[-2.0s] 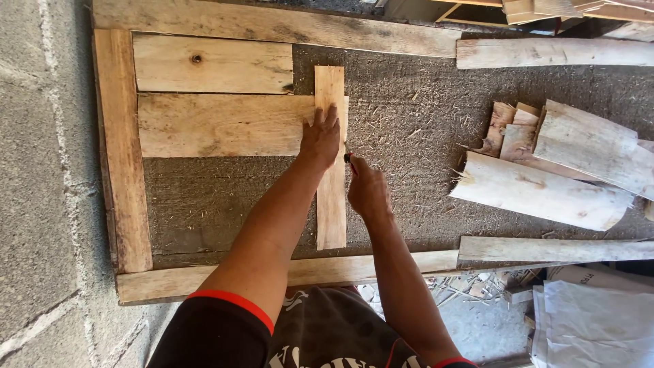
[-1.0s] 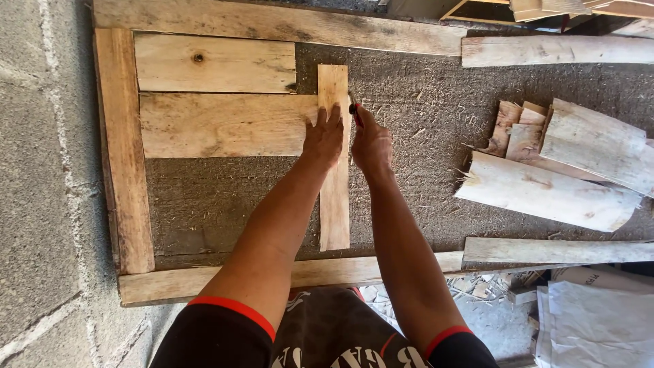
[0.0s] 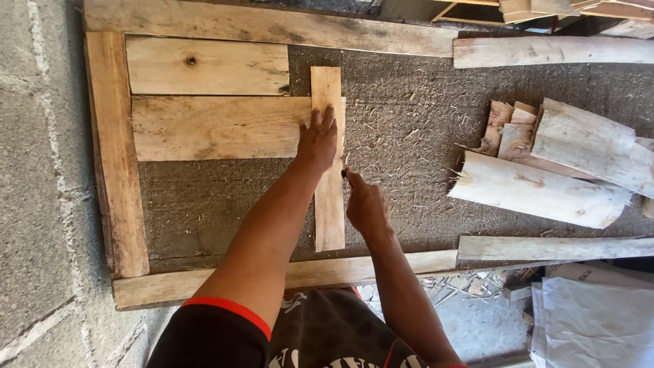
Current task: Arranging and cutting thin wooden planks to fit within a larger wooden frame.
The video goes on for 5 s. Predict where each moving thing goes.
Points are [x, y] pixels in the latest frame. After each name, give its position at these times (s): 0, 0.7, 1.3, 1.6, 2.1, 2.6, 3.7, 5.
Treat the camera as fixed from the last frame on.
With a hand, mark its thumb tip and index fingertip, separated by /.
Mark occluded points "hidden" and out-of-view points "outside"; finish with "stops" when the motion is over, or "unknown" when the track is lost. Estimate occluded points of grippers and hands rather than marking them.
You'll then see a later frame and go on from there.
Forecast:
red utility knife: [347, 176] [350, 112] [346, 121] [348, 150] [363, 166] [349, 111] [363, 184] [347, 156]
left hand: [327, 139]/[333, 117] [327, 141]/[331, 117] [330, 135]/[332, 113] [322, 143]/[331, 119] [330, 137]/[335, 117] [329, 139]/[334, 115] [320, 151]/[331, 120] [319, 152]/[329, 121]
right hand: [353, 183]/[347, 175] [360, 121]/[352, 107] [354, 131]/[348, 118] [353, 155]/[347, 147] [369, 168]/[364, 161] [357, 120]/[352, 104] [372, 191]/[367, 178] [353, 160]/[346, 145]

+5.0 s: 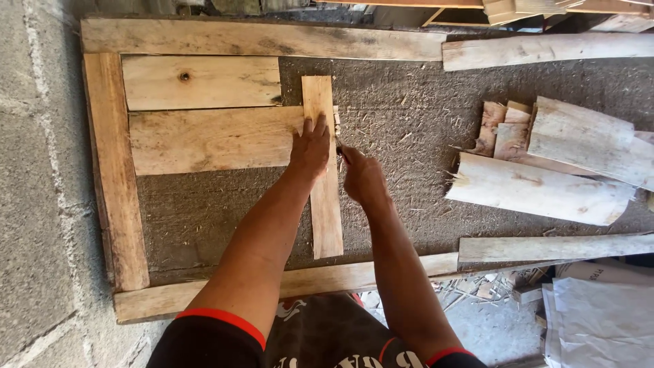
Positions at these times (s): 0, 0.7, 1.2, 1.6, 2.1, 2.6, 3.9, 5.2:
red utility knife: [344, 154] [416, 168] [416, 168] [416, 168] [416, 168] [441, 175] [460, 177] [460, 177]
left hand: [318, 151]/[327, 120] [326, 170]/[316, 119] stops
right hand: [350, 158]/[343, 143] [381, 161]/[376, 144] [345, 129]/[338, 118] [375, 143]/[369, 126] [349, 170]/[346, 149] [399, 162]/[422, 150] [383, 138]/[380, 116] [351, 149]/[352, 124]

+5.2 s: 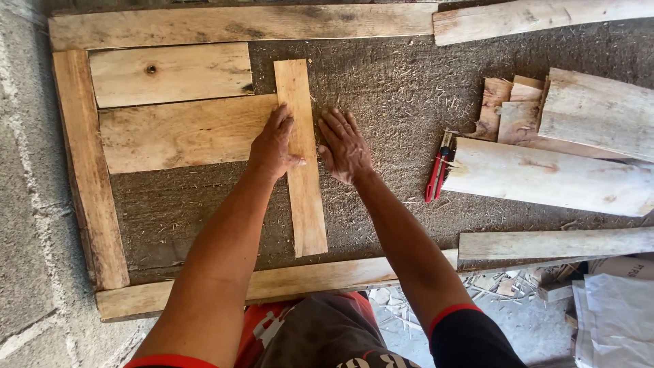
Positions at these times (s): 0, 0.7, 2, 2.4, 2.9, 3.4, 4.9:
narrow wooden guide strip: [300, 157] [306, 157] [312, 155] [304, 153] [303, 153] [287, 165] [368, 125]
bunch of small wood offcuts: hidden [352, 161] [424, 192] [458, 296] hidden hidden hidden
left hand: [301, 165]/[291, 115] [305, 164]/[293, 115] [310, 160]/[297, 109] [306, 154]/[291, 101] [305, 148]/[288, 113] [231, 158]/[184, 141] [164, 148]/[119, 130]
right hand: [318, 142]/[322, 116] [347, 144]/[357, 146] [419, 191]/[413, 191] [474, 296]/[460, 295] [495, 282]/[512, 296] [295, 219]/[326, 189] [363, 175]/[399, 158]

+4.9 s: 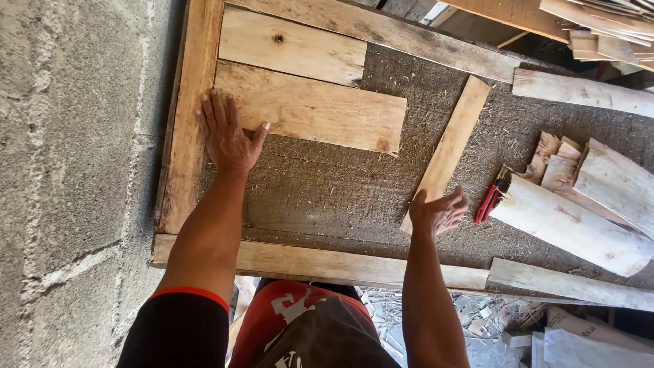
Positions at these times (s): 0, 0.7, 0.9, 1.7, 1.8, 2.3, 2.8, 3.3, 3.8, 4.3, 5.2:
narrow wooden guide strip: [447, 154] [457, 145] stops
left hand: [268, 122]/[227, 93] [265, 123]/[226, 97] [266, 123]/[226, 95] [266, 123]/[225, 97] [266, 122]/[226, 98] [267, 122]/[226, 98] [267, 121]/[232, 96] [269, 127]/[234, 100] [268, 128]/[233, 101] [264, 127]/[233, 104] [269, 72]/[231, 45]
right hand: [421, 195]/[459, 188] [363, 157]/[398, 123] [364, 156]/[398, 123] [367, 160]/[399, 124] [368, 160]/[399, 123] [368, 160]/[394, 124] [369, 160]/[389, 124] [346, 83]/[371, 55] [337, 67]/[362, 39] [348, 85]/[377, 63] [343, 85]/[369, 64]

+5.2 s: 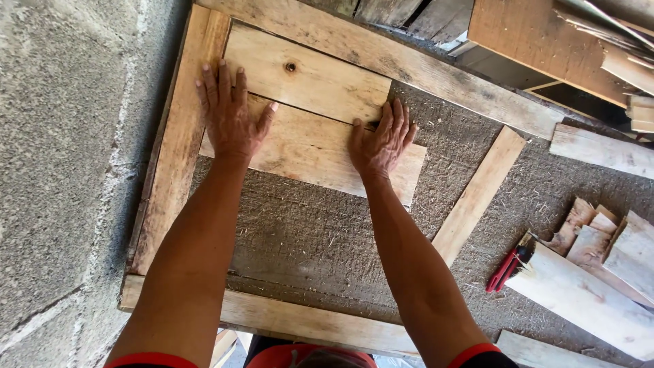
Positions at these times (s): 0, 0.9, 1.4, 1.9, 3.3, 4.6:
left hand: [277, 101]/[237, 66] [269, 88]/[237, 69] [334, 88]/[322, 49] [352, 91]/[343, 51] [246, 76]/[217, 56] [211, 89]/[203, 55]

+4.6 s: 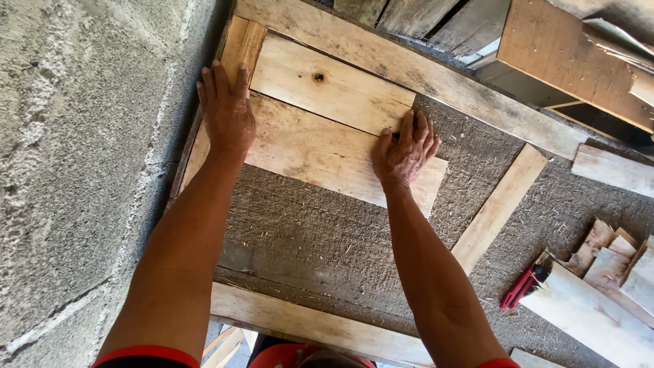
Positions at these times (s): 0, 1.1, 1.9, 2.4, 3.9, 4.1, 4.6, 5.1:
narrow wooden guide strip: [498, 210] [498, 210] [498, 210] [498, 210] [615, 301] [628, 365] outside outside
orange-brown wooden border strip: [212, 149] [213, 145] [216, 144] [212, 143] [237, 192] stops
left hand: [246, 95]/[243, 63] [247, 92]/[229, 66] [252, 87]/[233, 62] [244, 78]/[218, 53] [422, 317]/[418, 287] [415, 319]/[417, 287] [414, 322]/[412, 290] [413, 324]/[413, 294]
right hand: [388, 131]/[412, 111] [399, 127]/[420, 111] [440, 220]/[453, 204] [436, 344]/[453, 334] [498, 307]/[500, 311] [516, 321]/[518, 323] [564, 319]/[572, 318] [577, 280]/[619, 283]

